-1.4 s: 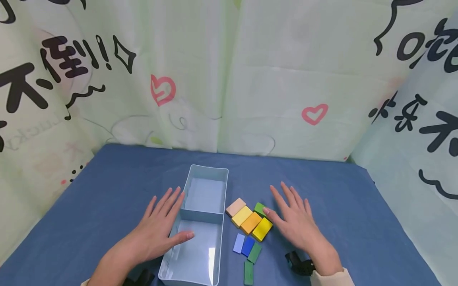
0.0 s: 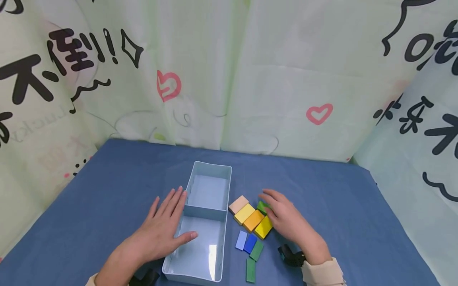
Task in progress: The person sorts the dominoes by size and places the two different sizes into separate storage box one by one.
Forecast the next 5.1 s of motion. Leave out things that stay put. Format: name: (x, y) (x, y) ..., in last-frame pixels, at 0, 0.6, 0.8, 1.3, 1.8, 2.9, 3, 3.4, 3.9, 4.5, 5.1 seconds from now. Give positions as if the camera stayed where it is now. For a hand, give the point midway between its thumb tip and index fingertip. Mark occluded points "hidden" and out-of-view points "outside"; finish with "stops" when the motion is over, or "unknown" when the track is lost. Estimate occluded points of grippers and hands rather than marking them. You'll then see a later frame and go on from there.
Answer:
light green thin domino: (264, 208) (262, 210) (263, 209) (266, 209) (260, 204) (241, 188) (238, 188) (224, 186) (214, 186) (207, 187) (203, 195)
right hand: (267, 201) (268, 207) (268, 207) (272, 205) (267, 201) (247, 188) (244, 187) (231, 185) (221, 184) (213, 186) (209, 193)

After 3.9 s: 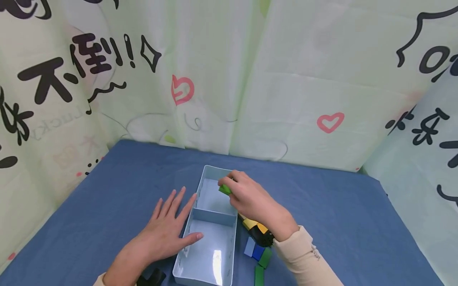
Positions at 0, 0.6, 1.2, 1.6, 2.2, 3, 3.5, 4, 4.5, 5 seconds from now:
light green thin domino: (225, 190) (218, 191) (213, 199) (214, 203) (219, 209) stops
right hand: (232, 188) (224, 190) (219, 197) (220, 202) (222, 200) (258, 202) (265, 210) (256, 223) (254, 223) (261, 218)

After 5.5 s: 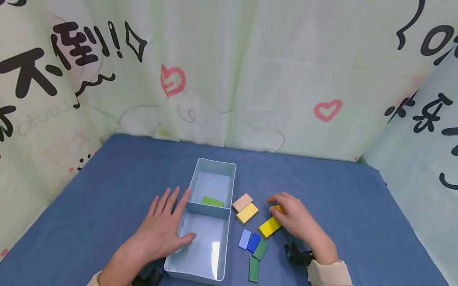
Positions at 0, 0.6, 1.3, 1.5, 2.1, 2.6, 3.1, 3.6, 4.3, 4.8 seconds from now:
orange thick domino: (276, 210) (279, 210) (280, 208) (278, 207) (267, 201) (256, 192) (236, 187) (221, 188) (213, 189) (211, 191)
right hand: (273, 205) (282, 209) (281, 207) (279, 204) (265, 198) (254, 191) (235, 187) (222, 188) (215, 189) (214, 190)

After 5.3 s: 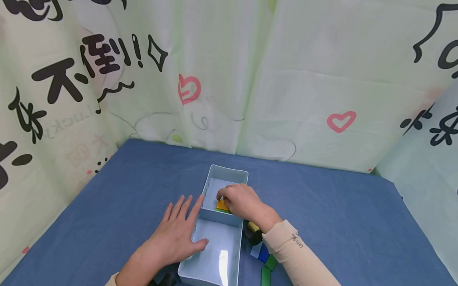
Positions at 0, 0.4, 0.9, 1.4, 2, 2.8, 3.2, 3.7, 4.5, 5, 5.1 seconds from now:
pale yellow thick domino: (253, 226) (253, 226) (253, 226) (253, 226) (253, 226) (259, 220) (262, 218) (272, 214) (280, 209) stops
right hand: (229, 197) (228, 196) (240, 195) (259, 198) (267, 206) (257, 218) (260, 213) (271, 213) (278, 208) (284, 207) (283, 207)

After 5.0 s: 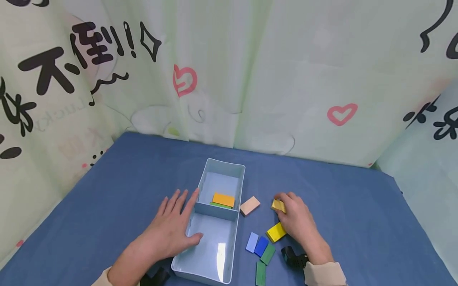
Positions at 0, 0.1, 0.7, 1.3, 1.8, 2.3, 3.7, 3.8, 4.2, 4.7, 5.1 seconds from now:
pale yellow thick domino: (279, 206) (279, 206) (275, 199) (263, 187) (252, 180) (234, 179) (218, 187) (217, 188) (217, 189) (220, 191) (223, 191)
right hand: (281, 202) (281, 202) (276, 197) (265, 188) (254, 180) (236, 180) (223, 184) (223, 185) (222, 188) stops

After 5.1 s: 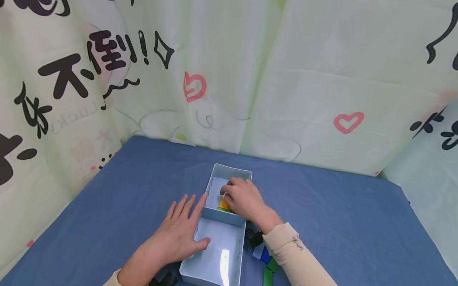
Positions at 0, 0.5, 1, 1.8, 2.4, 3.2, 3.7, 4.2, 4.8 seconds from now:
beige thick domino: (256, 212) (256, 212) (256, 212) (256, 212) (256, 212) (257, 219) (258, 221) (261, 218) (263, 214)
right hand: (231, 194) (251, 189) (269, 202) (280, 207) (263, 215) (259, 218) (258, 219) (260, 215) (262, 211)

